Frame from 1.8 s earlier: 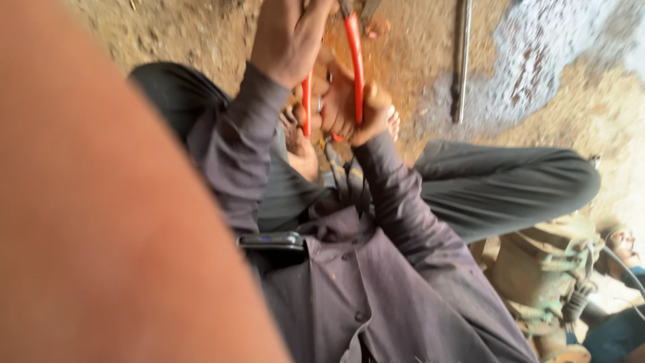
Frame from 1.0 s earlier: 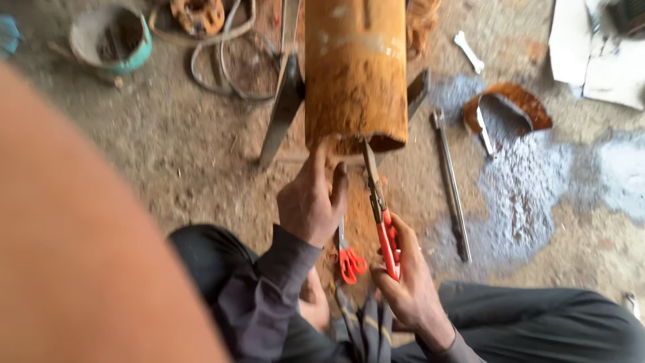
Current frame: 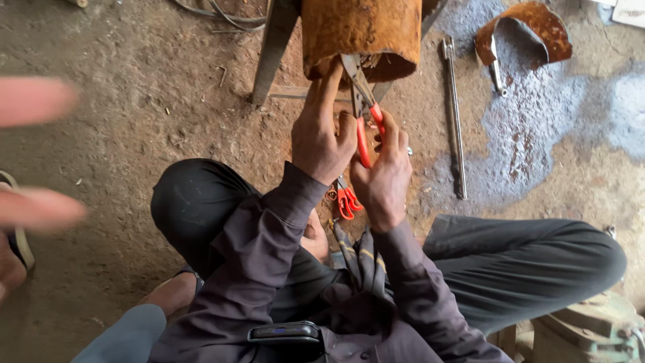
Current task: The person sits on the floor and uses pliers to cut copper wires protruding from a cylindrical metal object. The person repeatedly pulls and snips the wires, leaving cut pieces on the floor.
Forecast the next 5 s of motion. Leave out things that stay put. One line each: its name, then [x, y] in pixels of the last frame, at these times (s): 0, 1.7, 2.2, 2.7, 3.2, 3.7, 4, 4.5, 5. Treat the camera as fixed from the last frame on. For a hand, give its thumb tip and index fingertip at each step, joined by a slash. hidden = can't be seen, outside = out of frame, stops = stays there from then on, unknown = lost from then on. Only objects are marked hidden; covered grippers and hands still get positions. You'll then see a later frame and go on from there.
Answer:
red-handled cutting pliers: [365, 109] [376, 137] [386, 143] stops
rusty orange metal cylinder: [362, 35] [362, 35] [460, 4] outside outside outside outside outside outside
right hand: [367, 155]/[386, 107] [371, 139]/[388, 120] [382, 67]/[333, 76] [343, 96]/[305, 95] [338, 100]/[303, 99] [366, 123]/[333, 122] [373, 106]/[342, 104] unknown

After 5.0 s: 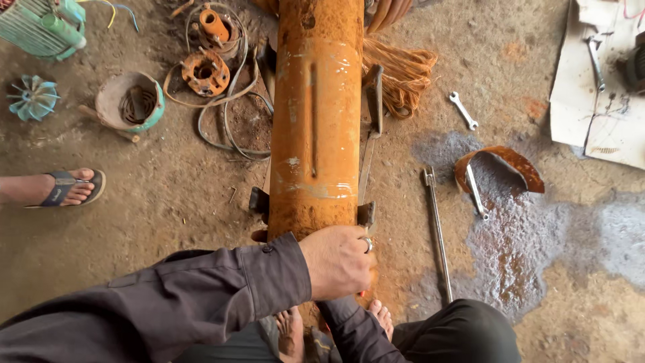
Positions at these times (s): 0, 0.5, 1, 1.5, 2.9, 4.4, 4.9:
rusty orange metal cylinder: [316, 116] [322, 114] [327, 108] [325, 104] [318, 148] hidden [313, 222]
left hand: [355, 278]/[345, 272] [357, 283]/[340, 280] [367, 265]/[350, 262] [356, 251]/[348, 250] [383, 234]/[374, 213] [254, 257]/[264, 236] [312, 236]/[279, 196]

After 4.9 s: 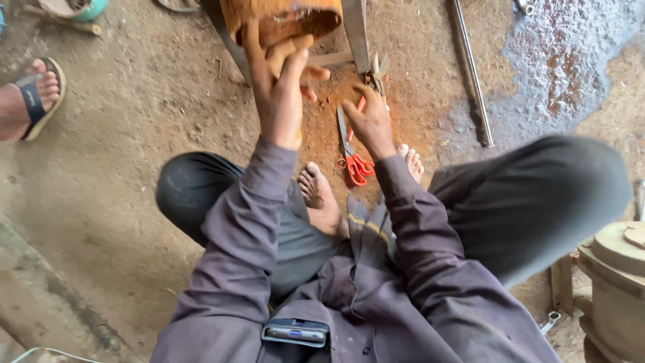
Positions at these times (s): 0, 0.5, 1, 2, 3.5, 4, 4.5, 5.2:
red-handled cutting pliers: [371, 91] [371, 91] [371, 91] [371, 91] [376, 95] [372, 93] [327, 121] [302, 95]
left hand: [297, 47]/[246, 10] [292, 28]/outside [308, 27]/outside [276, 65]/[262, 23] [291, 54]/[290, 25] [298, 67]/[295, 39] [324, 76]/[317, 54] [311, 68]/[300, 70]
right hand: [348, 102]/[359, 84] [360, 115]/[363, 101] [322, 76]/[322, 42] [296, 55]/[307, 2] [376, 126]/[396, 119] [364, 108]/[364, 103] [350, 188]/[331, 137] [393, 121]/[333, 109]

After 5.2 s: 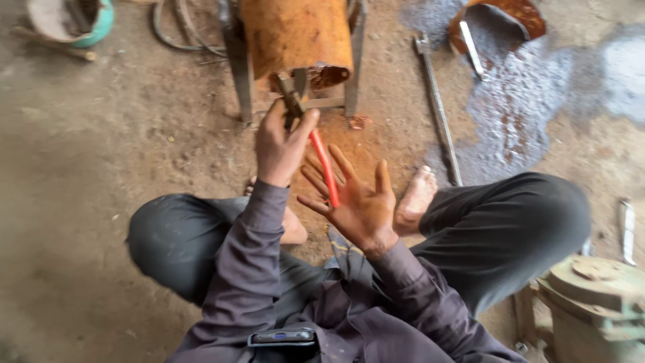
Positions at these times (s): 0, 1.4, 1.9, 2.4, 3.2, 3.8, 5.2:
red-handled cutting pliers: [307, 133] [331, 180] [331, 180] [331, 180] [331, 180] [321, 168] [423, 124]
left hand: [314, 110]/[302, 111] [372, 128]/[369, 110] [357, 127]/[359, 115] [352, 128]/[363, 121] [291, 115]/[331, 104] [310, 176]/[298, 164] [328, 154]/[320, 132]
right hand: [385, 161]/[329, 146] [398, 165]/[404, 136] [404, 169]/[409, 142] [384, 174]/[399, 147] [420, 161]/[381, 141] [382, 162]/[378, 159] [418, 111]/[410, 122]

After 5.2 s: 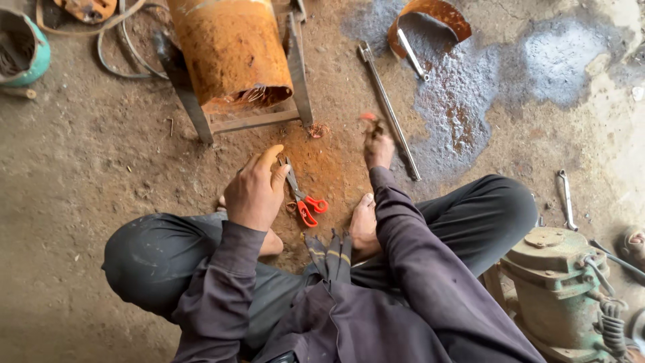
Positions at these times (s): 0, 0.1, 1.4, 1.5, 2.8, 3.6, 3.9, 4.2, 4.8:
red-handled cutting pliers: [374, 127] [374, 124] [290, 172] [285, 169] [254, 145] [284, 157] [287, 160] [285, 160] [292, 154]
left hand: [287, 166]/[277, 145] [292, 162]/[282, 143] [263, 139]/[238, 109] [256, 133]/[233, 99] [250, 130]/[242, 98] [237, 133]/[218, 88] [251, 135]/[234, 98] [266, 132]/[235, 94] [257, 125]/[230, 95]
right hand: [370, 114]/[365, 125] [366, 114]/[361, 123] [306, 224]/[289, 182] [307, 216]/[288, 175] [258, 176]/[242, 168] [280, 204]/[273, 186] [286, 210]/[280, 184] [285, 210]/[280, 183] [289, 205]/[285, 178]

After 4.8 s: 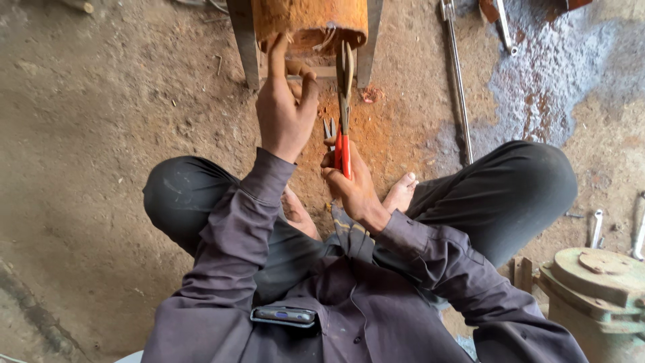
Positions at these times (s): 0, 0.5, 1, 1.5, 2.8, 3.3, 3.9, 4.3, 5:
red-handled cutting pliers: [344, 116] [347, 120] [353, 118] [332, 123] [307, 103] [305, 98] [305, 93] [315, 86] [331, 106]
left hand: [310, 77]/[287, 36] [319, 83]/[302, 43] [317, 78]/[296, 48] [312, 81]/[280, 34] [292, 91]/[287, 40] [300, 90]/[285, 29] [302, 81]/[303, 50] [294, 70]/[273, 35] [300, 96]/[268, 41]
right hand: [328, 172]/[328, 141] [333, 172]/[332, 141] [336, 172]/[337, 142] [324, 179]/[322, 148] [305, 162]/[284, 135] [298, 151]/[299, 107] [301, 127]/[288, 114] [305, 125]/[300, 117] [320, 161]/[315, 138]

